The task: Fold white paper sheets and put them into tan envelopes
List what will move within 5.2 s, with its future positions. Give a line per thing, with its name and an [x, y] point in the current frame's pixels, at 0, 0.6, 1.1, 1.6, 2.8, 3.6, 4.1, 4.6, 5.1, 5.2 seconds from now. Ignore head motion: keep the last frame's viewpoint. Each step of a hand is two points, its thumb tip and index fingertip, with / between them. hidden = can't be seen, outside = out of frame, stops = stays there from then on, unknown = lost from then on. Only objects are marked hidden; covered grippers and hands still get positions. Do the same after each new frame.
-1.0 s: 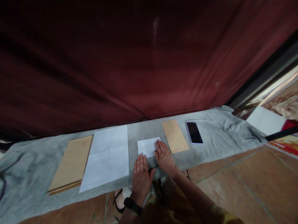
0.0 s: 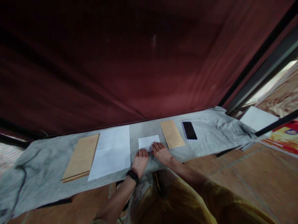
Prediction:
left hand: [144, 155]/[145, 152] [144, 150]/[146, 146] [140, 146]/[143, 145] [143, 146]/[143, 146] [143, 148]/[140, 143] [149, 146]/[147, 143] [140, 147]/[137, 137] [144, 148]/[145, 140] [149, 150]/[147, 142] [150, 150]/[147, 142]
right hand: [153, 152]/[151, 146] [155, 148]/[151, 146] [153, 149]/[150, 152] unknown

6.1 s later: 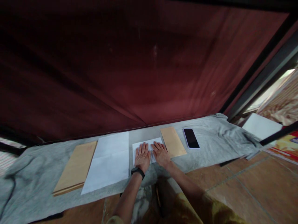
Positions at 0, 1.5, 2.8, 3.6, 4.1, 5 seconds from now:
folded white paper: [148, 152] [149, 151] [149, 151] [149, 148] [151, 146] [150, 152]
left hand: [148, 153]/[147, 145] [148, 171]/[146, 160] [139, 163]/[135, 157] [142, 154]/[143, 155] [145, 159]/[143, 153] [138, 162]/[133, 154]
right hand: [153, 150]/[152, 145] [153, 167]/[150, 158] [158, 170]/[156, 161] [152, 160]/[150, 151] [158, 152]/[155, 153] [153, 169]/[148, 164]

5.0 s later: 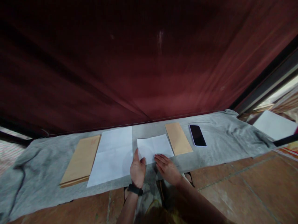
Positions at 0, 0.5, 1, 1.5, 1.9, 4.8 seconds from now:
left hand: [142, 158]/[137, 149] [157, 156]/[158, 150] [155, 145]/[155, 141] [155, 158]/[157, 152] [155, 151]/[156, 146] [152, 156]/[153, 152]
right hand: [158, 165]/[153, 160] [159, 168]/[154, 162] [159, 167]/[153, 161] [159, 167]/[154, 162] [159, 168]/[154, 162] [154, 168]/[154, 152]

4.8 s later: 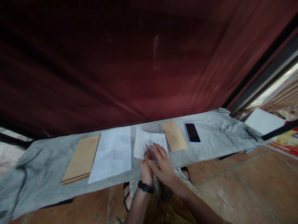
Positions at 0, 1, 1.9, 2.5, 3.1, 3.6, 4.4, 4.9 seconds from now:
left hand: [149, 152]/[150, 149] [145, 149]/[144, 147] [141, 157]/[140, 153] [142, 153]/[135, 145] [148, 154]/[148, 146] [154, 161]/[153, 151] [149, 159]/[145, 150] [149, 151]/[144, 143]
right hand: [151, 162]/[151, 148] [164, 157]/[160, 150] [162, 150]/[161, 146] [162, 146]/[162, 142] [161, 147]/[161, 143] [154, 151]/[151, 145] [156, 155]/[155, 146] [155, 153]/[155, 145]

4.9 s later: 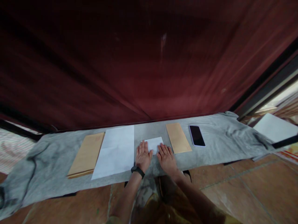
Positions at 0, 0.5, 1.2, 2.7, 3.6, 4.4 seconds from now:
left hand: [151, 151]/[146, 143] [147, 155]/[144, 146] [149, 157]/[152, 151] [151, 155]/[149, 158] [153, 160]/[152, 159] [155, 160]/[153, 159]

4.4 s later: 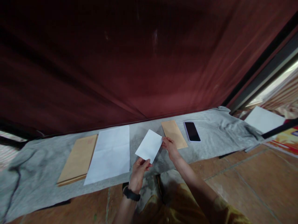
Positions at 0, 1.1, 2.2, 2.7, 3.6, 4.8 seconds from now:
folded white paper: [149, 146] [152, 141] [152, 143] [153, 142] stops
left hand: [151, 159]/[150, 159] [150, 150]/[147, 151] [144, 149]/[144, 149] [151, 149]/[149, 150] [150, 149]/[150, 149] [76, 170]/[72, 167]
right hand: [162, 137]/[162, 141] [162, 141]/[164, 145] [158, 141]/[158, 143] [158, 150]/[154, 144] [158, 154]/[154, 147] [157, 155]/[154, 148]

